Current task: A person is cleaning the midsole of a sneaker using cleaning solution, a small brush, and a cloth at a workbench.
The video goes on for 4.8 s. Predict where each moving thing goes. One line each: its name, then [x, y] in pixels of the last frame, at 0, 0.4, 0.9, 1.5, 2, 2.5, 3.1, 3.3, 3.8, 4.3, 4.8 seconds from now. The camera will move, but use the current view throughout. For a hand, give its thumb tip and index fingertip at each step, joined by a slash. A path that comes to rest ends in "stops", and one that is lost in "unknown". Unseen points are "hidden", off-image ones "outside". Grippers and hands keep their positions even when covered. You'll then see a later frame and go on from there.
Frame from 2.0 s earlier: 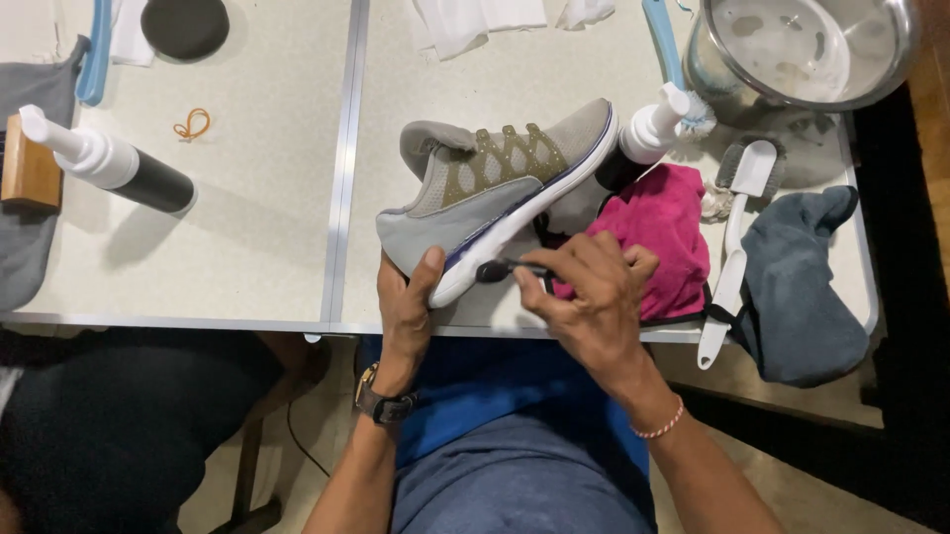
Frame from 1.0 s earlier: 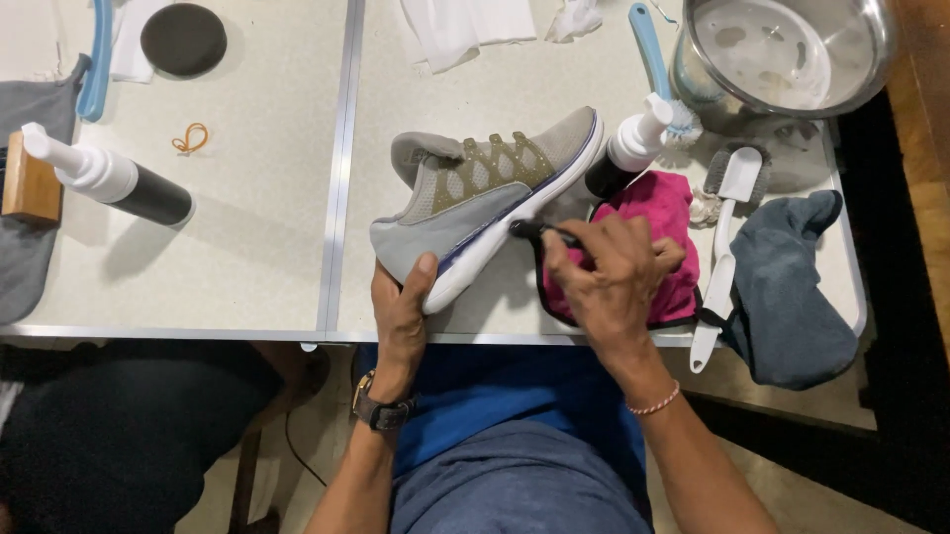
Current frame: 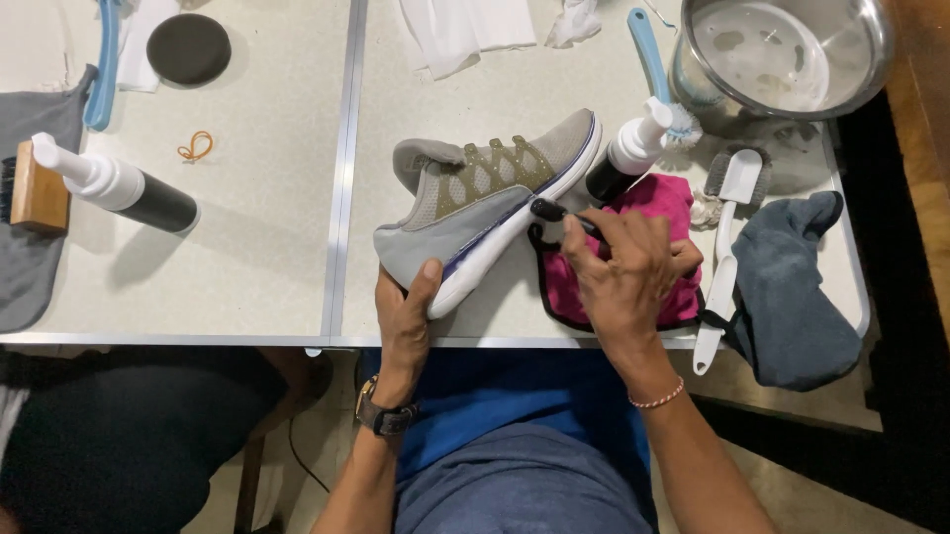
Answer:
small black brush: [604, 233] [621, 234] [595, 249] [597, 254] [570, 273] [567, 275] [541, 298] [573, 265] [541, 286] [572, 232] [559, 244]
right hand: [567, 219]/[586, 223] [569, 227]/[590, 217] [542, 242]/[569, 238] [547, 246]/[571, 241] [533, 260]/[544, 262] [529, 260]/[540, 263] [498, 290]/[509, 288] [542, 242]/[543, 250] [500, 278]/[513, 280] [519, 230]/[550, 240] [504, 243]/[541, 256]

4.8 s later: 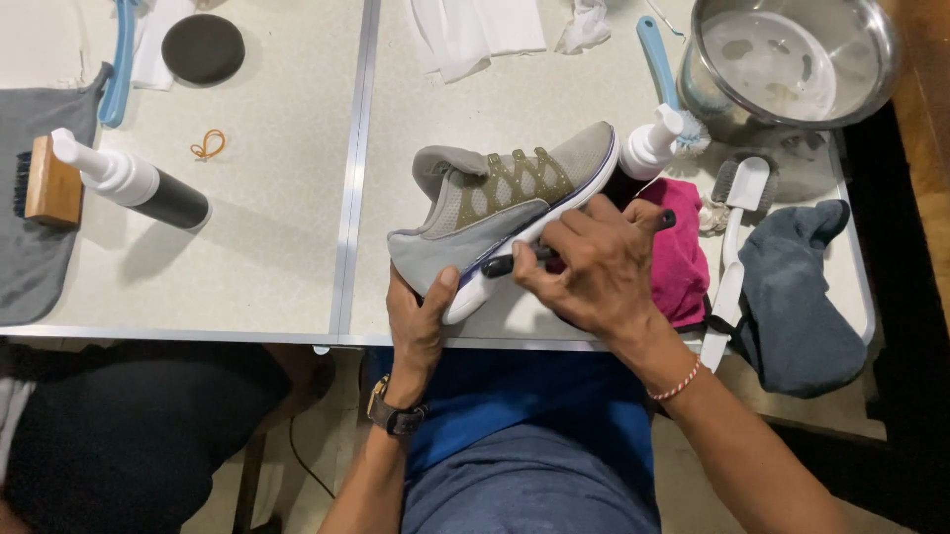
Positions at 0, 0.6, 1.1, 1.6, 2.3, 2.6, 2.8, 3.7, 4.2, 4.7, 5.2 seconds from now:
small black brush: [573, 246] [573, 239] [567, 245] [562, 266] [584, 260] [592, 252] [563, 284] [603, 246] [610, 248] [623, 246] [613, 250]
right hand: [518, 245]/[554, 259] [513, 243]/[558, 254] [511, 247]/[549, 257] [506, 265]/[543, 279] [528, 251]/[561, 263] [538, 245]/[571, 256] [501, 276]/[537, 287] [549, 237]/[580, 241] [557, 232]/[588, 238] [570, 224]/[600, 234] [562, 232]/[589, 240]

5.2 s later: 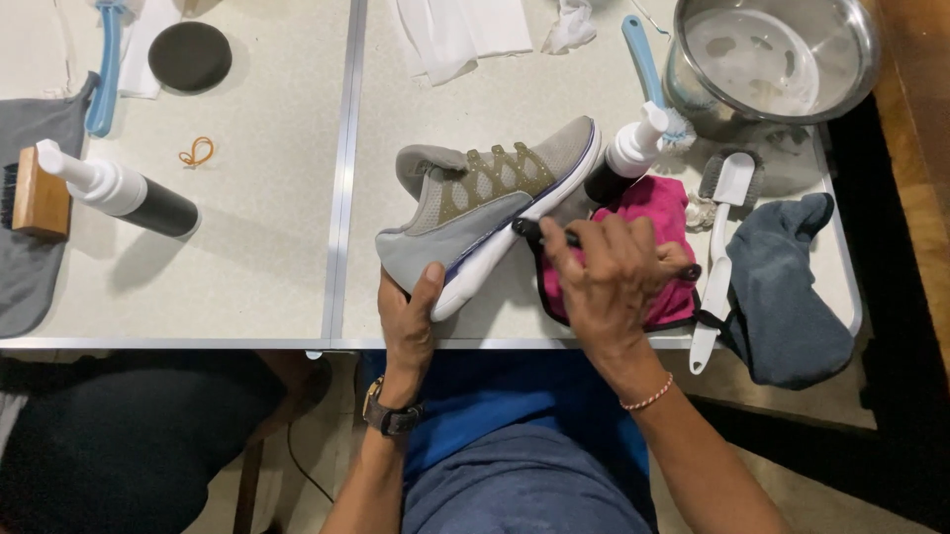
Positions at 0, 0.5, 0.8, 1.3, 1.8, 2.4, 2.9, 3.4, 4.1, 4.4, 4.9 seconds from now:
small black brush: [600, 248] [622, 213] [617, 192] [592, 217] [598, 247] [568, 277] [572, 270] [555, 287] [559, 256] [547, 254] [545, 231]
right hand: [549, 231]/[576, 238] [559, 210]/[592, 215] [556, 202]/[590, 203] [532, 213]/[560, 219] [553, 230]/[573, 234] [517, 259]/[539, 270] [530, 250]/[549, 260] [506, 273]/[526, 283] [491, 256]/[526, 268] [486, 258]/[520, 267] [487, 242]/[525, 248]

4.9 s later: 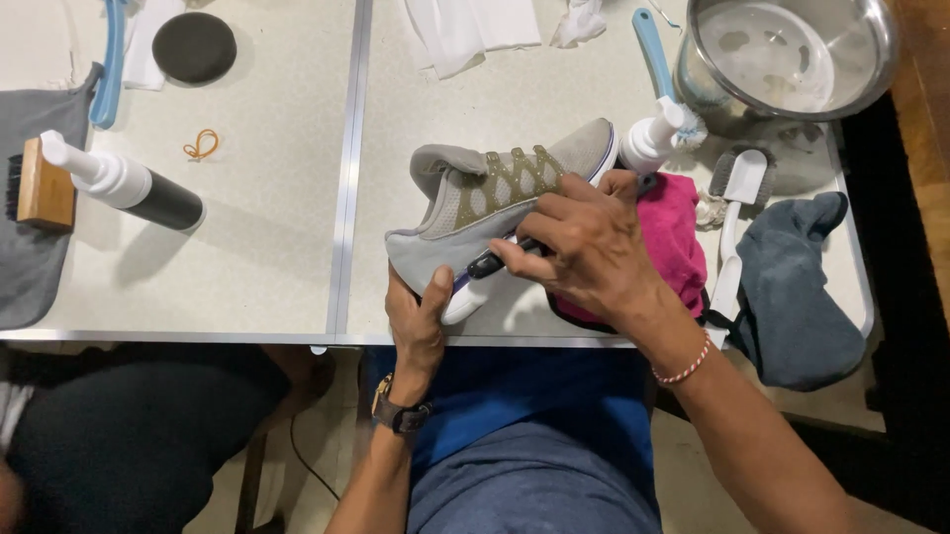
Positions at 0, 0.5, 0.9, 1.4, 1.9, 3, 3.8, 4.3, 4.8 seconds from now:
small black brush: [555, 228] [573, 241] [587, 250] [575, 277] [617, 250] [577, 278] [560, 298] [569, 281] [553, 250]
right hand: [496, 239]/[534, 246] [510, 241]/[540, 252] [532, 235]/[560, 250] [513, 259]/[545, 275] [573, 222]/[594, 243] [524, 258]/[551, 275] [515, 278]/[530, 304] [510, 265]/[537, 281] [491, 256]/[525, 264]

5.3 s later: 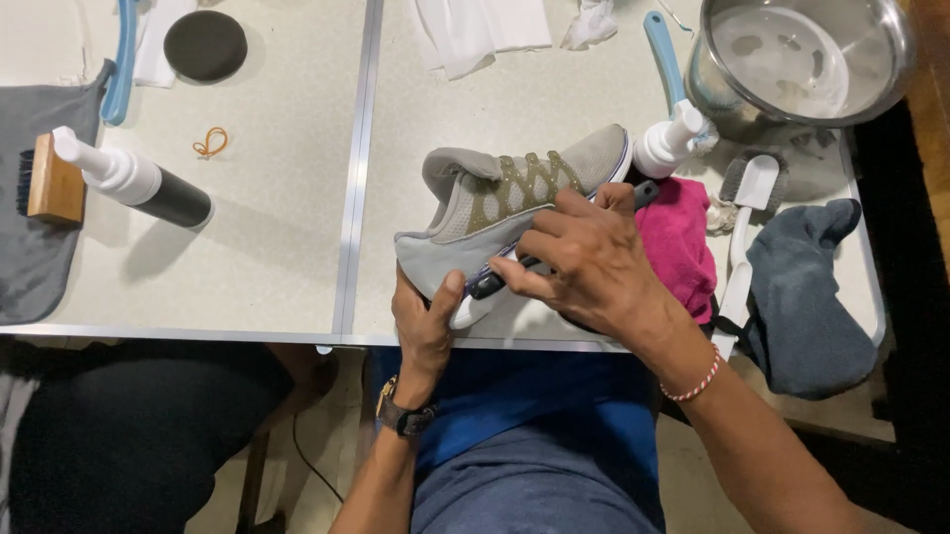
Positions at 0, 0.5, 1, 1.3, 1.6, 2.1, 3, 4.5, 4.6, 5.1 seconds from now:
small black brush: [557, 243] [590, 263] [587, 284] [595, 284] [597, 279] [645, 272] [828, 67] [822, 78] [830, 69] [849, 81]
right hand: [504, 255]/[534, 262] [533, 251]/[563, 268] [549, 260]/[570, 282] [560, 257]/[577, 276] [566, 251]/[578, 280] [617, 252]/[609, 277] [791, 84]/[806, 73] [821, 86]/[805, 79] [832, 78]/[816, 75] [846, 96]/[834, 97]

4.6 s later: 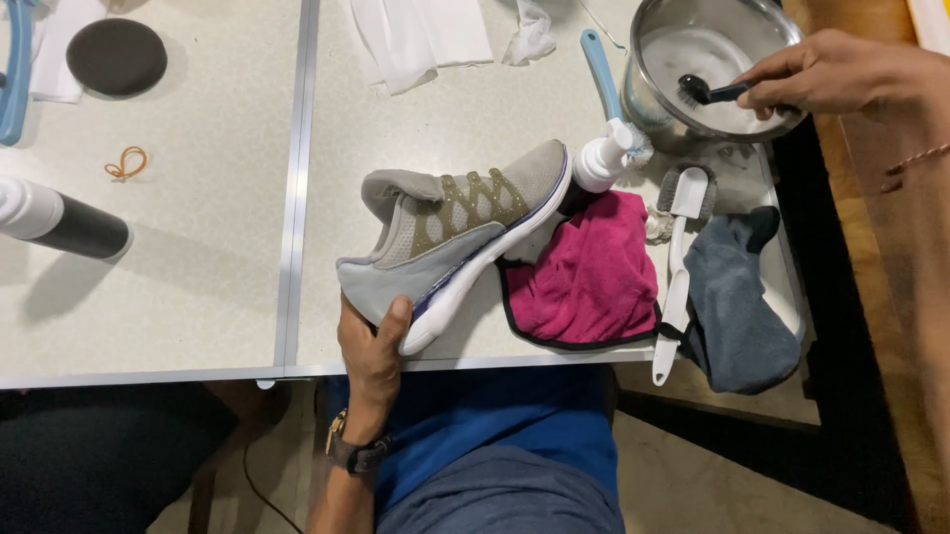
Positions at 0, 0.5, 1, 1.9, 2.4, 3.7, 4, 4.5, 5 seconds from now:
small black brush: [748, 90] [764, 101] [785, 93] [852, 110] [767, 268] [763, 276] stops
pink cloth: [586, 273] [586, 273] [586, 273] [586, 273] [586, 273] [518, 280] [498, 293] [491, 302] [485, 308]
right hand: [751, 97]/[737, 94] [763, 114]/[754, 114] [782, 99]/[779, 93] [822, 126]/[815, 101] [753, 252]/[762, 238] [517, 272]/[523, 231] [499, 285]/[497, 255] [496, 283]/[480, 264] [480, 291]/[465, 279]

